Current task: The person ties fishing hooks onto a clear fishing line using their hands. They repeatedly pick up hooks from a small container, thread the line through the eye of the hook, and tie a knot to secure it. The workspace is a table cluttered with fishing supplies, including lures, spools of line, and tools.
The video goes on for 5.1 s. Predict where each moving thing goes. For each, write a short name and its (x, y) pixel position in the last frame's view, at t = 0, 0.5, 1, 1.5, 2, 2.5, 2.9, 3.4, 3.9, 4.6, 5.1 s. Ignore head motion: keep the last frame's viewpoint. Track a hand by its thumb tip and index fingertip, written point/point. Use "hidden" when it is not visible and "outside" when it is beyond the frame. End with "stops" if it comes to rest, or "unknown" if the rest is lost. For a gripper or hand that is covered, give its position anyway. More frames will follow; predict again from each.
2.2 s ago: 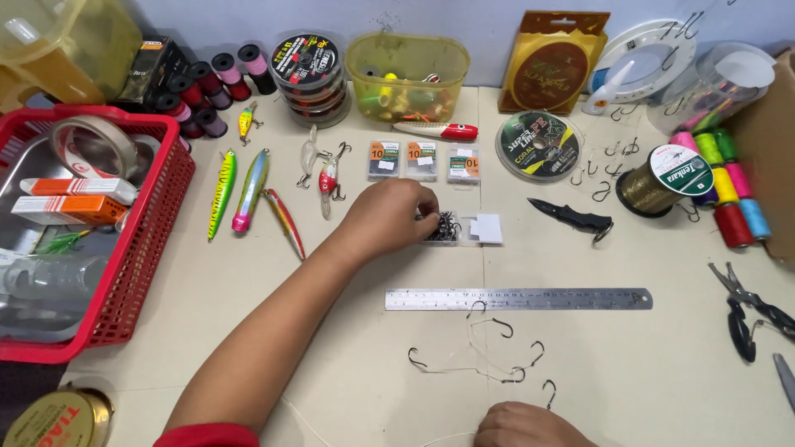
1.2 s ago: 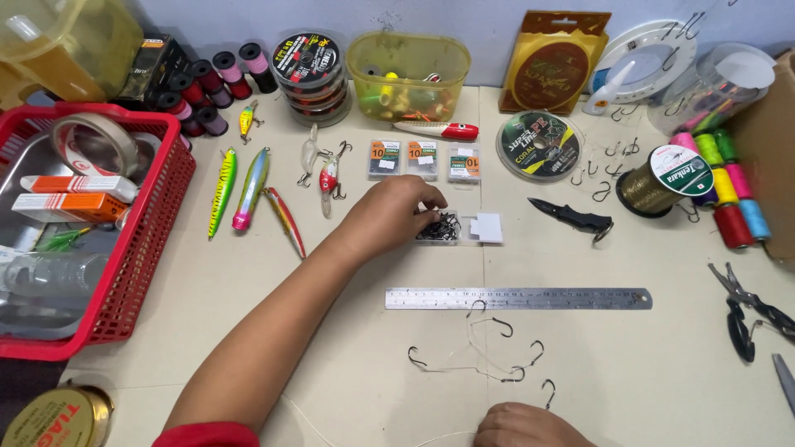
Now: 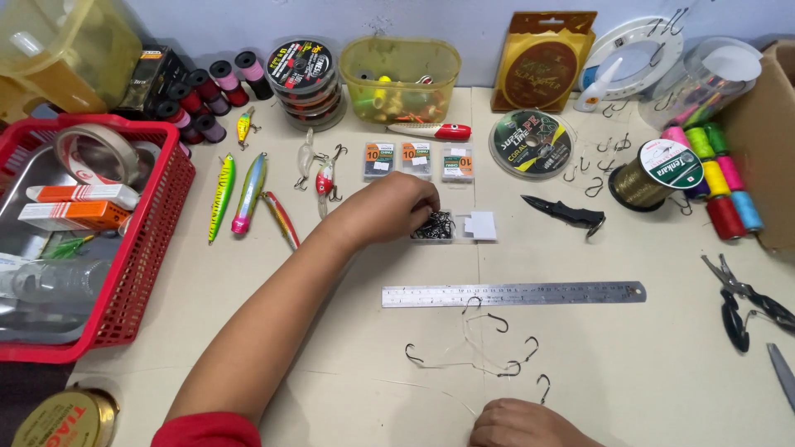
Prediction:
small black fishing hook: hidden hidden hidden hidden (444, 211) (457, 196) (466, 215) (442, 241) (470, 277) (476, 222) (465, 217)
clear fishing line with tied hooks: (475, 348) (475, 348) (475, 348) (475, 348) (475, 348) (475, 361) (468, 354) (463, 360) (471, 365) (469, 322) (464, 324)
left hand: (421, 209)/(434, 212) (421, 209)/(435, 212) (419, 210)/(441, 211) (429, 217)/(439, 215) (439, 208)/(445, 210) (440, 201)/(440, 199) (443, 228)/(445, 219) (421, 259)/(429, 244) (432, 290)/(439, 295) (453, 239)/(457, 217) (414, 223)/(442, 219)
right hand: outside/(470, 443) outside/(470, 444) outside/(471, 444) outside/(472, 446) outside (499, 409)/(500, 406) (543, 285)/(538, 277) (496, 278)/(490, 266) (507, 278)/(497, 261) (496, 214)/(495, 208) (484, 230)/(480, 225)

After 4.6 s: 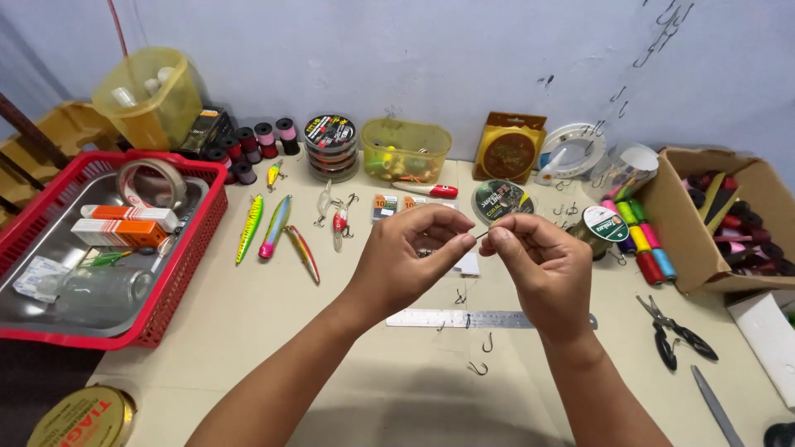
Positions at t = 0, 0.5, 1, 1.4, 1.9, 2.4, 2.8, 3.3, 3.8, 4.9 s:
small black fishing hook: (482, 233) (471, 235) (460, 246) (459, 244) (470, 243) (475, 246) (477, 247) (480, 248) (481, 250) (468, 253)
left hand: (469, 240)/(470, 229) (443, 230)/(465, 224) (450, 261)/(458, 260) (446, 254)/(456, 253) (462, 257)/(465, 242) (469, 257)/(472, 245) (468, 259)/(472, 246) (469, 261)/(474, 247) (470, 263)/(475, 250) (464, 257)/(471, 248)
right hand: (494, 229)/(492, 227) (485, 243)/(481, 242) (466, 274)/(465, 276) (468, 265)/(467, 261) (487, 250)/(488, 247) (488, 249)/(491, 246) (486, 249)/(490, 249) (487, 248)/(491, 248) (484, 249)/(488, 251) (471, 254)/(473, 251)

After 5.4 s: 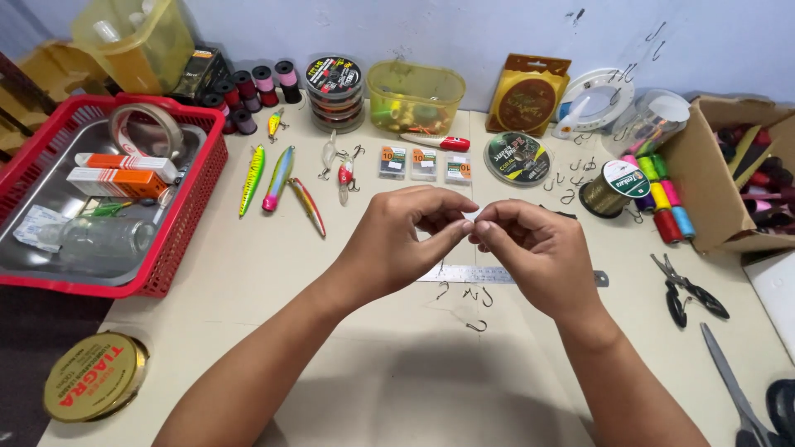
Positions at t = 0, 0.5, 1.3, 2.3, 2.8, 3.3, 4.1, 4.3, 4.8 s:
small black fishing hook: (473, 222) (477, 217) (478, 213) (473, 215) (476, 224) (474, 219) (486, 226) (487, 227) (494, 226)
clear fishing line with tied hooks: (463, 293) (464, 294) (461, 298) (449, 291) (449, 293) (444, 296) (447, 297) stops
right hand: (480, 226)/(478, 222) (491, 213)/(487, 212) (487, 215)/(483, 208) (500, 217)/(495, 220) (496, 221)/(492, 222) (473, 239)/(471, 245) (513, 221)/(508, 209) (508, 222)/(506, 210) (509, 220)/(508, 216)

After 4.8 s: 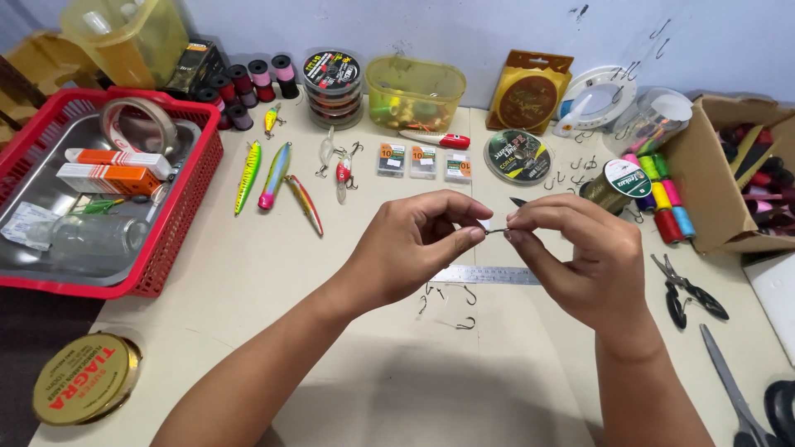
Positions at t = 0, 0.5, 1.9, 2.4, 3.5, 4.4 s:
small black fishing hook: (496, 231) (517, 220) (513, 219) (505, 230) (511, 253) (460, 216)
clear fishing line with tied hooks: (448, 298) (450, 298) (462, 294) (455, 299) (465, 295) (452, 298)
left hand: (472, 235)/(484, 220) (467, 235)/(490, 223) (496, 212)/(511, 207) (480, 230)/(493, 225) (483, 251)/(497, 248) (448, 229)/(449, 231)
right hand: (511, 225)/(510, 221) (534, 211)/(537, 213) (525, 219)/(520, 226) (515, 231)/(508, 229) (533, 251)/(515, 250) (469, 218)/(467, 226)

